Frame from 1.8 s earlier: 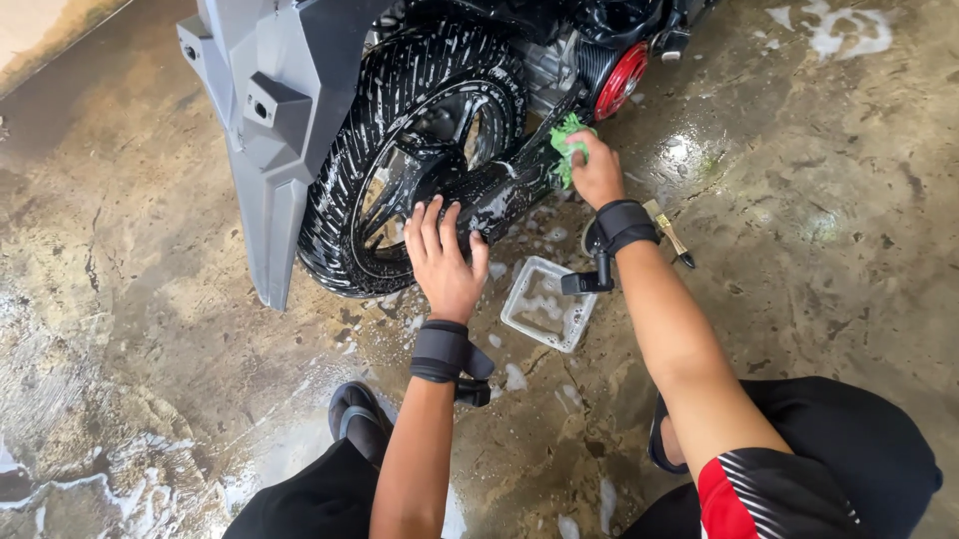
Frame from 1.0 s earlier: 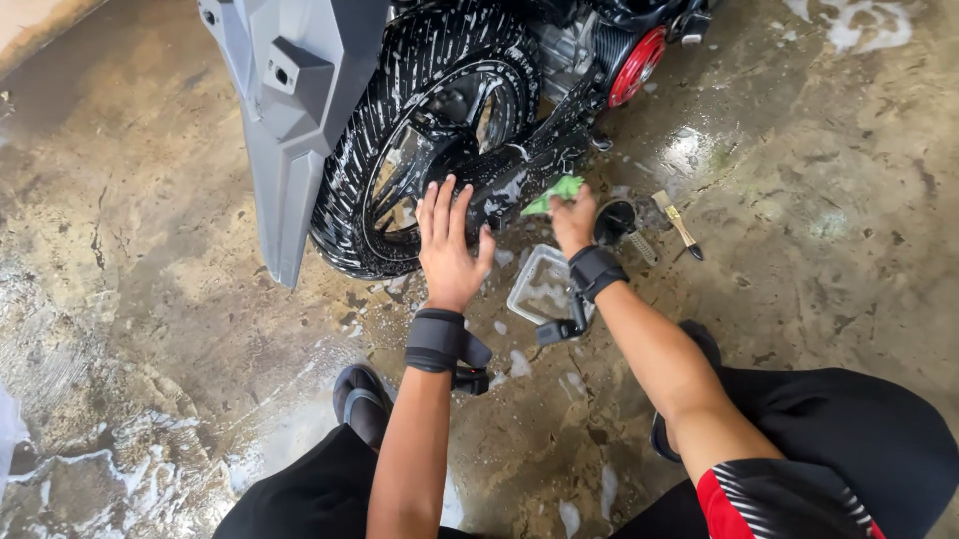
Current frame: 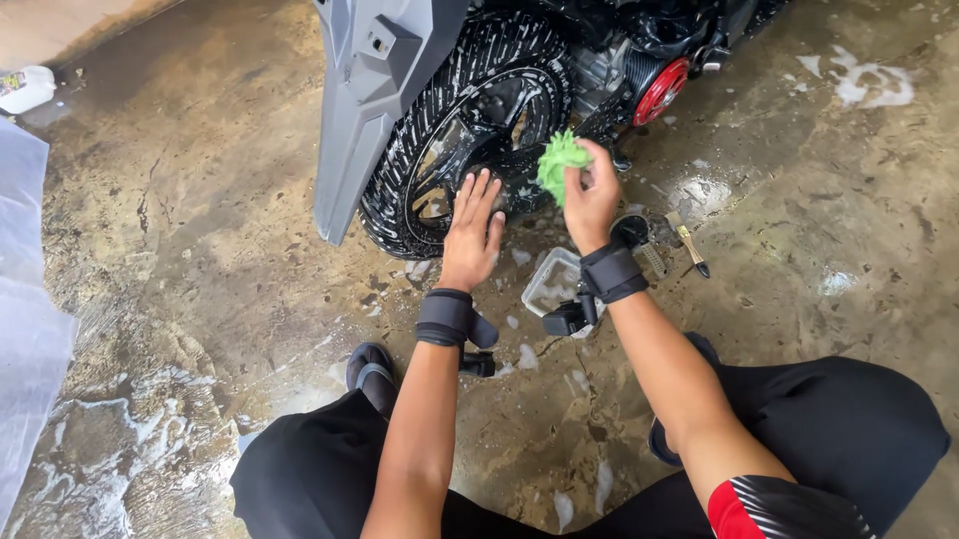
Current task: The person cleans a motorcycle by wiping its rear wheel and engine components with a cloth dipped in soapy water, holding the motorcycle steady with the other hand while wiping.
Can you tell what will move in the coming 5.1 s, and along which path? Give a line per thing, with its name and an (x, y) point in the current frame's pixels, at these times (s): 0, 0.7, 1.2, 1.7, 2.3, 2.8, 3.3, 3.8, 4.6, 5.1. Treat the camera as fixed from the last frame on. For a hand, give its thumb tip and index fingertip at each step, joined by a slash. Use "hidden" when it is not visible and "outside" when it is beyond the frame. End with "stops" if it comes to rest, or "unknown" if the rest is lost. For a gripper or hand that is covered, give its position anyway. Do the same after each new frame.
green microfiber cloth: (560, 162) (530, 175) (528, 166) (577, 158) (510, 235) (471, 241) (440, 209) (461, 230) (527, 228) (472, 169)
left hand: (498, 213)/(498, 181) (491, 217)/(496, 184) (490, 216)/(494, 183) (488, 217)/(494, 183) (479, 236)/(440, 201) (452, 237)/(443, 223) (438, 208)/(428, 207) (470, 243)/(459, 234) (496, 230)/(483, 210) (485, 206)/(450, 171)
right hand: (567, 165)/(576, 140) (518, 208)/(521, 182) (524, 166)/(531, 153) (555, 195)/(561, 157) (513, 229)/(512, 217) (486, 240)/(469, 240) (488, 252)/(496, 241) (495, 245)/(500, 234) (536, 221)/(528, 213) (483, 198)/(460, 169)

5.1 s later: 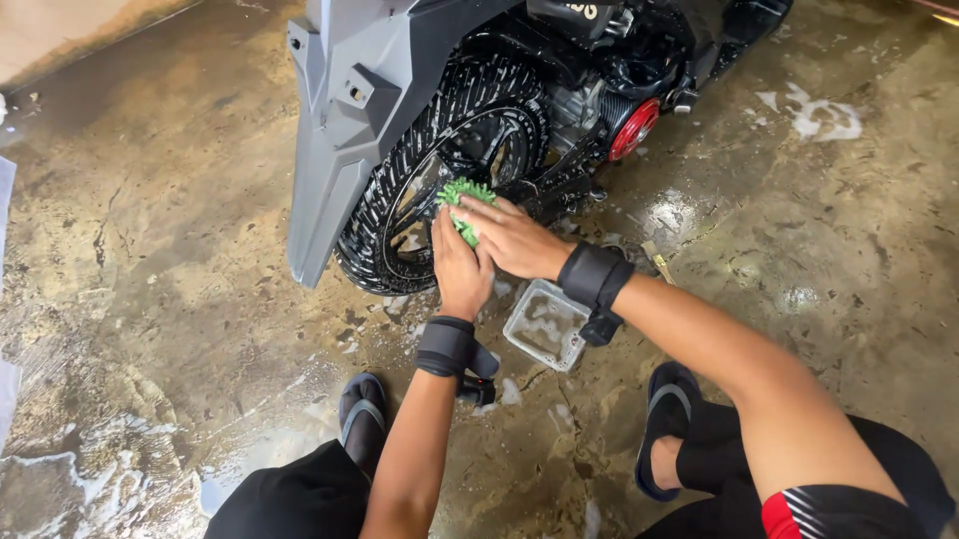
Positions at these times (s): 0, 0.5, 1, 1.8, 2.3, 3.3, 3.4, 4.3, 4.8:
green microfiber cloth: (466, 204) (522, 173) (562, 177) (567, 308) (558, 319) (614, 61) (604, 53) (632, 63) (654, 58)
left hand: (479, 240)/(444, 205) (496, 227)/(472, 196) (565, 247)/(557, 218) (559, 325)/(557, 314) (553, 344)/(549, 341) (602, 154)/(587, 110) (603, 136)/(583, 80) (610, 134)/(616, 73) (609, 163)/(608, 133)
right hand: (478, 233)/(454, 204) (528, 183)/(529, 174) (575, 183)/(576, 178) (575, 310)/(583, 304) (555, 341)/(552, 319) (618, 81)/(637, 60) (612, 64)/(624, 37) (644, 61)/(642, 58) (674, 48)/(674, 55)

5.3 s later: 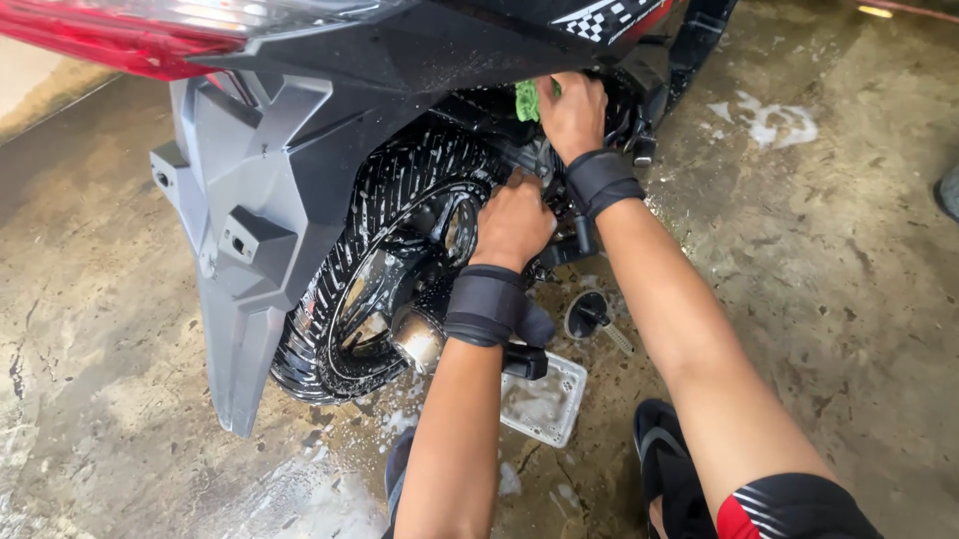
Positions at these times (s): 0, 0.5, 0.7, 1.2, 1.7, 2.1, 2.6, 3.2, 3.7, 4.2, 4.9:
green microfiber cloth: (529, 100) (529, 103) (504, 110) (517, 99) (527, 120) (520, 128) (544, 123) (537, 145) (576, 129) (601, 117) (602, 113)
left hand: (538, 207)/(533, 187) (528, 190)/(522, 168) (516, 185)/(508, 163) (501, 180)/(489, 151) (499, 178)/(492, 146) (506, 145)/(480, 115) (476, 117)/(470, 111) (498, 107)/(492, 105) (492, 112)/(488, 111) stops
right hand: (540, 72)/(542, 63) (532, 100)/(534, 86) (516, 96)/(512, 79) (503, 95)/(510, 80) (516, 152)/(526, 129) (496, 172)/(497, 161) (556, 132)/(545, 111) (541, 171)/(550, 156) (598, 94)/(617, 99) (596, 161)/(599, 127) (591, 142)/(588, 125)

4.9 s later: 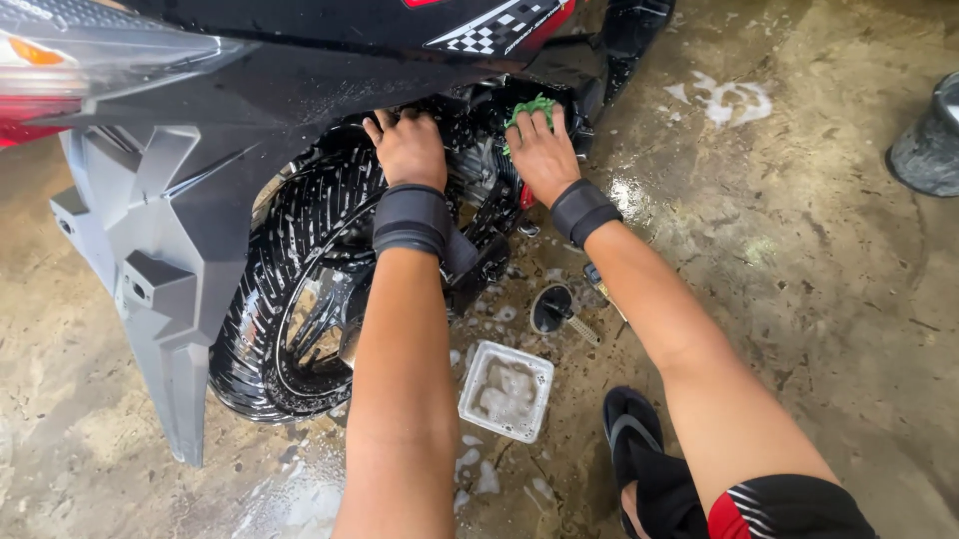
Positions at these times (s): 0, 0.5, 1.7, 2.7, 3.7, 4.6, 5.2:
green microfiber cloth: (530, 117) (545, 121) (544, 130) (550, 124) (563, 124) (554, 143) (539, 136)
left hand: (421, 128)/(420, 123) (425, 133)/(418, 123) (546, 145)/(539, 116) (550, 148)/(557, 136) (561, 132)/(552, 112) (541, 167)/(539, 139) (538, 161)/(527, 142)
right hand: (523, 146)/(518, 130) (551, 126)/(571, 114) (555, 171)/(564, 144) (570, 160)/(571, 155) (577, 164)/(577, 157) stops

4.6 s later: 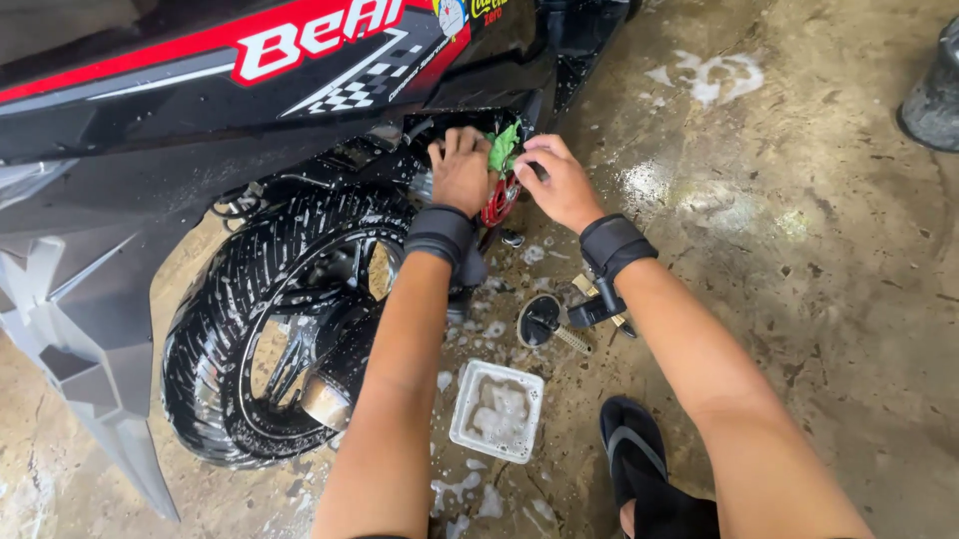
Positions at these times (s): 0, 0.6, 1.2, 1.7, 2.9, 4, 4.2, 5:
green microfiber cloth: (503, 148) (489, 142) (483, 151) (496, 151) (537, 261) (487, 152) (480, 143) (472, 193)
left hand: (494, 175)/(487, 147) (491, 168)/(478, 151) (481, 160)/(466, 141) (470, 162)/(476, 148) (525, 271)/(531, 230) (445, 233)/(448, 235) (443, 232)/(447, 233) (446, 229)/(445, 226)
right hand: (516, 170)/(516, 164) (515, 177)/(513, 163) (514, 179)/(511, 164) (514, 179)/(510, 161) (530, 258)/(520, 235) (463, 188)/(473, 187) (461, 188)/(465, 184) (467, 225)/(461, 213)

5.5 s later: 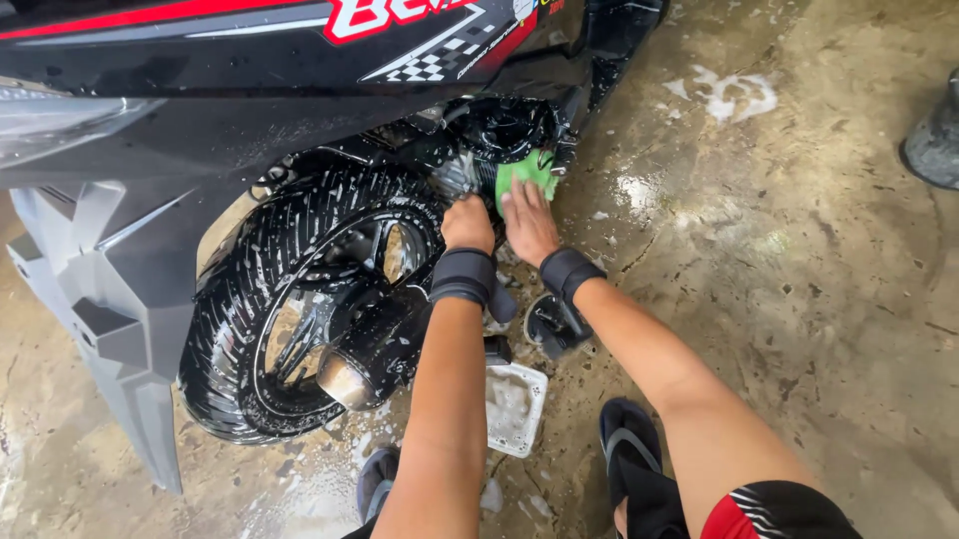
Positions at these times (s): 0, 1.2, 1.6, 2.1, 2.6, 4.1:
green microfiber cloth: (526, 177) (510, 179) (475, 174) (478, 172) (517, 283) (489, 400)
left hand: (474, 208)/(472, 209) (472, 208)/(470, 209) (472, 207)/(469, 209) (472, 238)/(460, 212) (497, 341)/(491, 327) (454, 416)/(452, 413)
right hand: (504, 198)/(514, 174) (499, 193)/(501, 175) (473, 198)/(462, 175) (480, 192)/(471, 171) (526, 277)/(520, 259) (559, 342)/(554, 338)

